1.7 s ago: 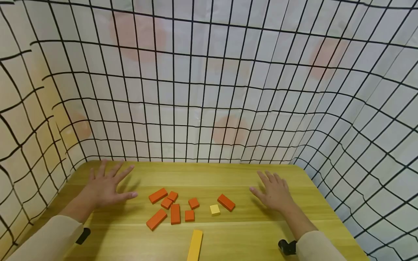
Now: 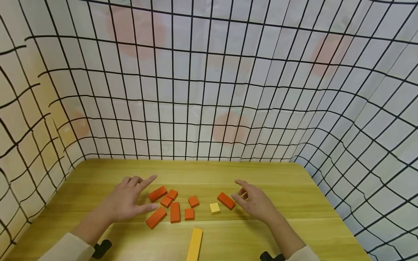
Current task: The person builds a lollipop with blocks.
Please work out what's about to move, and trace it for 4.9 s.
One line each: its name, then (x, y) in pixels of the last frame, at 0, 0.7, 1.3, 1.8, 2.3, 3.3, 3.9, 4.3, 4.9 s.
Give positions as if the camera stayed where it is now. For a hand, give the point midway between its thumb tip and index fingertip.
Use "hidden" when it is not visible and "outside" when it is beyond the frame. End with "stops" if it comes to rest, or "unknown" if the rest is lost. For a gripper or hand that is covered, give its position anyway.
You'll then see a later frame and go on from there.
small yellow square block: (215, 208) (215, 208) (215, 208) (214, 208) (213, 208) (212, 210) (209, 211) (201, 217) (199, 219)
left hand: (161, 189) (174, 200) (185, 209) (188, 212) (193, 223) (200, 243) stops
right hand: (235, 187) (226, 198) (219, 204) (217, 205) (216, 208) (216, 211) (213, 212) (205, 216) (203, 220)

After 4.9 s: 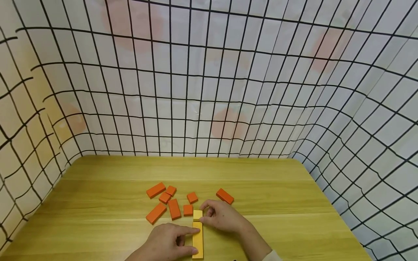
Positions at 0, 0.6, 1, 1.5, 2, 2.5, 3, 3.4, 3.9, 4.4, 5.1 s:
orange rectangular block: (225, 196) (225, 196) (225, 196) (225, 196) (225, 196) (225, 196) (225, 196) (225, 196) (225, 196) (225, 196) (214, 194)
left hand: (202, 239) (202, 241) (202, 242) (202, 243) (201, 231) (203, 228) stops
right hand: (202, 216) (202, 216) (202, 217) (202, 218) (202, 216) (203, 212) (220, 196) (232, 189) (232, 200) (231, 201) (220, 196)

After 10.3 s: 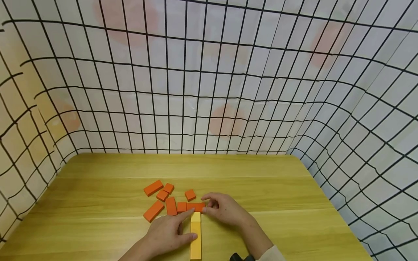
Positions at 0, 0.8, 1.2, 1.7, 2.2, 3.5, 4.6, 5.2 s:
small orange square block: (182, 207) (182, 207) (182, 207) (184, 198) (187, 196) (191, 198) stops
small orange square block: (190, 195) (190, 195) (192, 193) (194, 191) (196, 188) (199, 192) stops
right hand: (204, 205) (189, 200) (186, 203) (188, 194) (190, 193) (195, 196) (195, 195) (197, 187)

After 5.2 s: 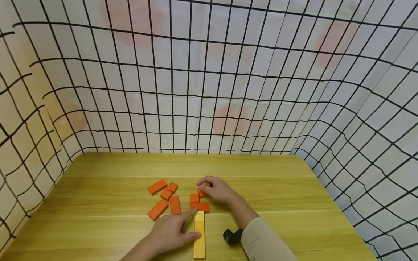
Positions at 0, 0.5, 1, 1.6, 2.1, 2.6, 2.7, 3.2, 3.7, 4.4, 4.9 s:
right hand: (201, 186) (206, 188) (205, 191) (208, 192) stops

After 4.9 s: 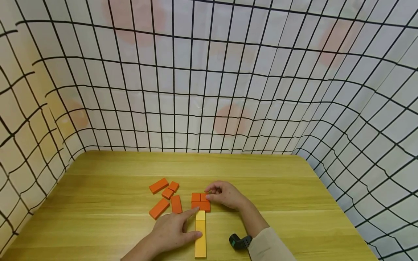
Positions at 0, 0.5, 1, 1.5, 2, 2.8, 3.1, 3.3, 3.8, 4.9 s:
orange rectangular block: (176, 204) (176, 204) (176, 204) (176, 204) (176, 204) (178, 205) (179, 204) (180, 204) (182, 201) (188, 195)
left hand: (204, 219) (204, 219) (205, 219) (205, 219) (204, 217) (182, 204) (183, 203) (183, 203) (185, 198) (190, 193)

